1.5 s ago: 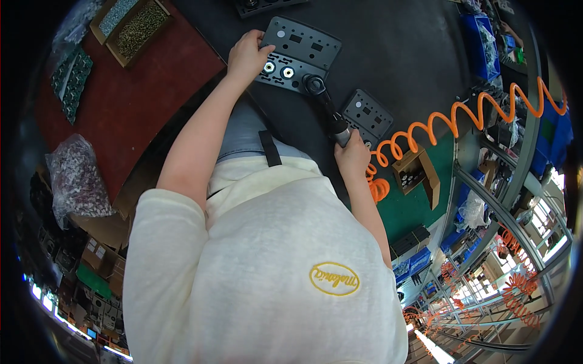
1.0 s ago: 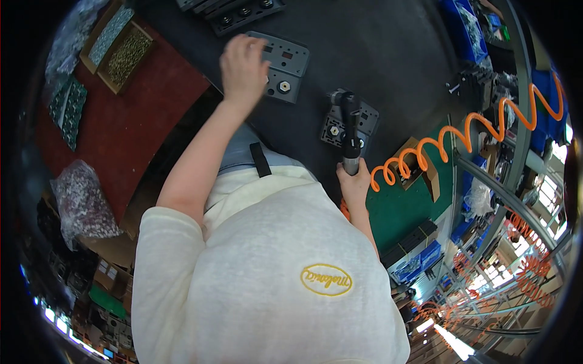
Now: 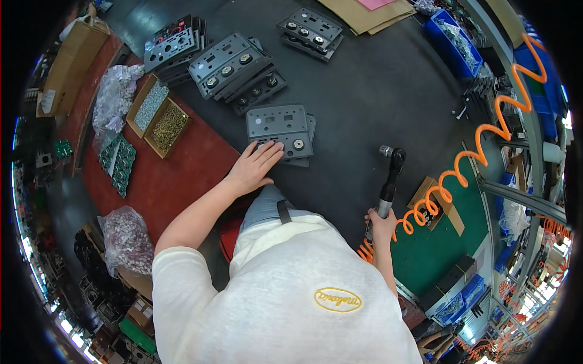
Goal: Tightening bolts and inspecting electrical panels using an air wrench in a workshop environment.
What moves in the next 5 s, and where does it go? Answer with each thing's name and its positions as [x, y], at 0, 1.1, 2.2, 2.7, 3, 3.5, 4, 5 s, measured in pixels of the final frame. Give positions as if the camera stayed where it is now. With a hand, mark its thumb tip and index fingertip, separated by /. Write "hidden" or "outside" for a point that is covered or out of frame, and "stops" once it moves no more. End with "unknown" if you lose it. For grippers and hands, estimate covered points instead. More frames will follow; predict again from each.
black air ratchet wrench with orange coiled hose: [389, 187] [382, 207] [385, 243] [372, 238] [368, 243] [372, 240] [374, 230] [363, 229]
gray panel with three sockets: [311, 29] [334, 58] [315, 200] [350, 198] [352, 203] [353, 195] stops
gray panel with three sockets and red-black face: [312, 48] [327, 79] [387, 172] stops
left hand: [268, 169]/[280, 152] [316, 60]/[310, 47] [292, 197]/[291, 196] [333, 189]/[322, 166] [348, 180]/[339, 164] [354, 175]/[345, 164] stops
right hand: [371, 210]/[375, 209] [362, 225]/[365, 228] [367, 263]/[372, 262] [363, 262]/[370, 258] [361, 267]/[368, 262] [364, 262]/[371, 259] [371, 253]/[380, 248] [363, 252]/[370, 247]

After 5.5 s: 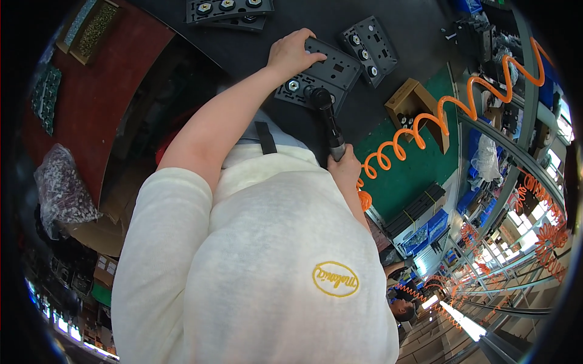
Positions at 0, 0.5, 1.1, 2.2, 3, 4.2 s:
black air ratchet wrench with orange coiled hose: [330, 124] [328, 123] [322, 114] [317, 115] [319, 116] [376, 105]
gray panel with three sockets: [320, 76] [319, 76] [322, 77] [322, 78] [326, 82] outside
left hand: [322, 58]/[311, 40] [321, 57]/[308, 40] [321, 58]/[307, 38] [322, 58]/[308, 38] [328, 66]/[320, 44] [367, 14]/outside
right hand: [333, 155]/[343, 148] [327, 154]/[337, 146] [329, 148]/[339, 139] [325, 147]/[335, 139] [332, 146]/[340, 138] [369, 134]/[375, 134]

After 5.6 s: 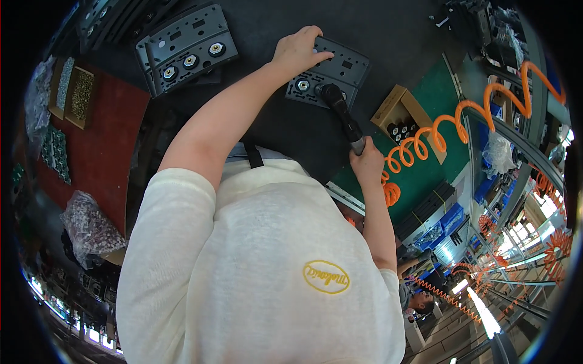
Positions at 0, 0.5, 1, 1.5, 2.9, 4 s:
black air ratchet wrench with orange coiled hose: [346, 118] [340, 123] [328, 114] [323, 117] outside hidden
gray panel with three sockets and red-black face: [330, 75] [329, 76] [331, 76] [330, 77] [108, 35] [276, 127]
left hand: [330, 55]/[318, 35] [333, 56]/[321, 36] [332, 57]/[320, 36] [332, 59]/[320, 38] [145, 13]/[170, 5] [325, 126]/[346, 156]
right hand: [353, 150]/[361, 142] [342, 154]/[352, 147] [339, 146]/[348, 140] [330, 150]/[339, 142] [390, 3]/outside [337, 120]/[331, 99]

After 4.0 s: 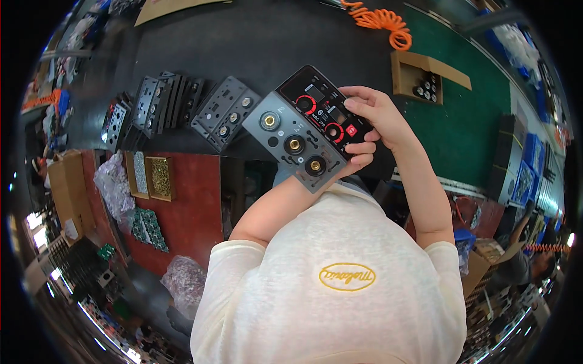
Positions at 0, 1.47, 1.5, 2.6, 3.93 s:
gray panel with three sockets and red-black face: [305, 127] [382, 170] [383, 172] [371, 154] [327, 157]
left hand: [338, 109]/[365, 120] [402, 185]/[412, 203] [401, 178]/[410, 195] [385, 138]/[393, 139] [319, 139]/[317, 145]
right hand: [347, 102]/[339, 92] [377, 231]/[379, 225] [378, 234]/[381, 228] [432, 253]/[440, 251] [429, 230]/[433, 225]

